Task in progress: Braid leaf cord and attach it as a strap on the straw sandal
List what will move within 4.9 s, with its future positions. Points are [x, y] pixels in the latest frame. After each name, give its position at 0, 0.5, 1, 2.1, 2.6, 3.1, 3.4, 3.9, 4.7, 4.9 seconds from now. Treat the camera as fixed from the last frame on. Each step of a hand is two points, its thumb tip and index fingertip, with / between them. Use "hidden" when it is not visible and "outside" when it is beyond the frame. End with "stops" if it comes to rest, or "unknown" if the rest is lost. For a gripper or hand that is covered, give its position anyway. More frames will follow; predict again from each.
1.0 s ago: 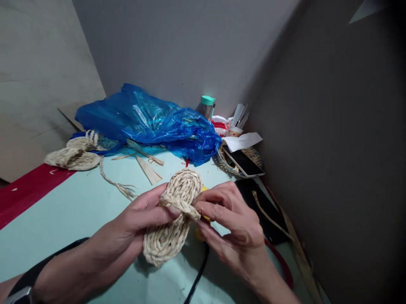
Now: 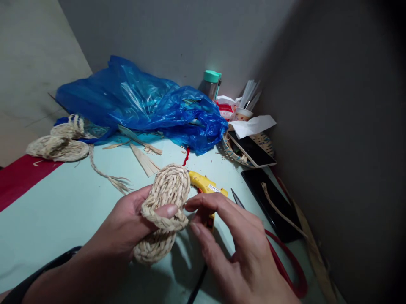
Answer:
woven straw sandal with braided strap: [164, 213] [165, 215] [167, 219] [158, 210] [162, 209] [164, 210] [166, 210] [168, 217] [171, 230] [171, 228]
left hand: [183, 199]/[181, 183] [187, 221]/[181, 189] [184, 223]/[182, 198] [174, 208]/[172, 179] [180, 208]/[165, 175] [183, 208]/[176, 183] [185, 204]/[178, 184] [185, 214]/[176, 180] [186, 222]/[183, 206] [180, 223]/[181, 213]
right hand: [193, 228]/[187, 209] [186, 226]/[189, 221] [177, 217]/[172, 218] [183, 222]/[177, 235] [186, 216]/[183, 234] [184, 224]/[182, 236] [184, 228]/[184, 235] [188, 218]/[184, 233] [191, 224]/[191, 241] [191, 226]/[190, 243]

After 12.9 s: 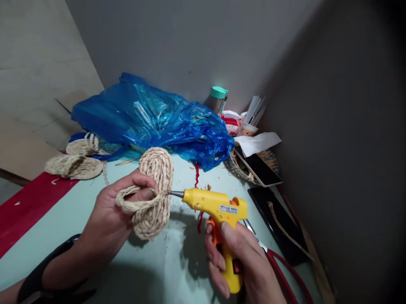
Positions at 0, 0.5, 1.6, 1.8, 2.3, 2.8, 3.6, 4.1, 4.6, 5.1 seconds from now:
woven straw sandal with braided strap: [153, 193] [139, 191] [163, 210] [170, 211] [173, 213] [168, 215] [173, 220] [167, 220] [160, 225] [160, 222]
yellow hot glue gun: [220, 213] [229, 209] [234, 229] stops
left hand: [160, 188]/[155, 189] [148, 180]/[141, 171] [172, 211]/[172, 217] [177, 217]/[179, 222] [179, 222]/[183, 221] [172, 226]/[161, 229] [189, 227]/[172, 182] [187, 215]/[183, 192] [178, 213]/[180, 192] [175, 211]/[172, 189]
right hand: [222, 218]/[208, 238] [233, 211]/[218, 212] [187, 245]/[194, 242] [197, 240]/[197, 239] [196, 228]/[195, 241] [186, 234]/[197, 250] [190, 221]/[199, 207] [189, 228]/[192, 197] [200, 242]/[183, 219] [189, 241]/[179, 209]

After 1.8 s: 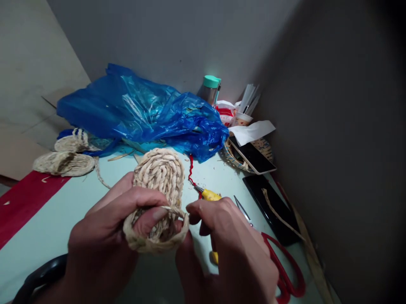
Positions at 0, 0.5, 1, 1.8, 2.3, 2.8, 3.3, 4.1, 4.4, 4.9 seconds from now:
woven straw sandal with braided strap: [159, 198] [163, 201] [158, 203] [165, 208] [159, 209] [150, 213] [152, 212] [159, 210] [161, 213] [169, 214]
left hand: [167, 204]/[168, 209] [169, 209]/[173, 208] [163, 213]/[150, 216] [181, 214]/[162, 171] [178, 203]/[175, 181] [168, 201]/[171, 180] [167, 200]/[165, 180] [175, 197]/[175, 186] [178, 207]/[170, 174] [165, 196]/[173, 170]
right hand: [187, 224]/[185, 223] [186, 213]/[186, 226] [177, 221]/[188, 234] [182, 208]/[191, 195] [181, 215]/[184, 186] [192, 227]/[172, 205] [181, 227]/[171, 198] [188, 204]/[193, 227] [177, 214]/[177, 198] [194, 191]/[185, 192]

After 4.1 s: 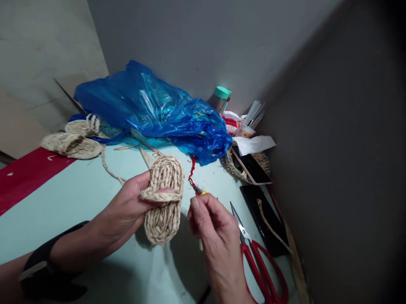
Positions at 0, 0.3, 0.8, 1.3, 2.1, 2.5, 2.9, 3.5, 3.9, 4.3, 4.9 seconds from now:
woven straw sandal with braided strap: [164, 200] [165, 203] [172, 205] [173, 202] [164, 202] [162, 203] [161, 204] [157, 201] [161, 202] stops
left hand: [180, 189]/[181, 180] [181, 200]/[177, 170] [172, 187]/[179, 166] [173, 183]/[176, 167] [181, 201]/[173, 174] [181, 201]/[172, 177] [180, 192]/[178, 176] [174, 196]/[175, 172] [179, 195]/[176, 175] [179, 201]/[172, 179] [176, 207]/[174, 183]
right hand: [192, 198]/[193, 220] [182, 204]/[181, 192] [199, 187]/[188, 188] [204, 188]/[188, 187] [186, 207]/[181, 202] [180, 208]/[174, 210] [180, 210]/[174, 206] [186, 205]/[187, 198] [173, 209]/[173, 209] [167, 209]/[169, 213] [171, 207]/[171, 216]

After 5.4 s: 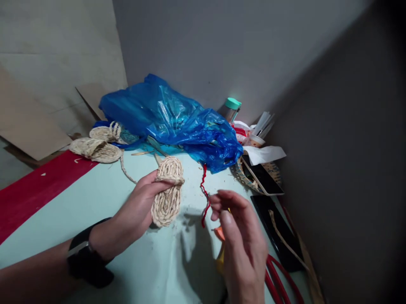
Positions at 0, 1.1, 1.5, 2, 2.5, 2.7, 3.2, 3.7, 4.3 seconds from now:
woven straw sandal with braided strap: [167, 191] [179, 215] [184, 214] [169, 199] [171, 218] [171, 214] [169, 216] [165, 214] [158, 203]
left hand: [179, 183]/[180, 174] [192, 206]/[201, 193] [194, 206]/[196, 195] [175, 192]/[173, 180] [171, 213]/[176, 197] [173, 208]/[174, 194] [171, 205]/[170, 194] [167, 200]/[166, 190] [162, 195]/[161, 187]
right hand: [222, 212]/[219, 195] [248, 198]/[241, 201] [242, 194]/[257, 224] [252, 201]/[242, 192] [249, 205]/[258, 243] [245, 204]/[243, 231] [240, 201]/[234, 211] [239, 204]/[230, 201] [263, 205]/[263, 227]

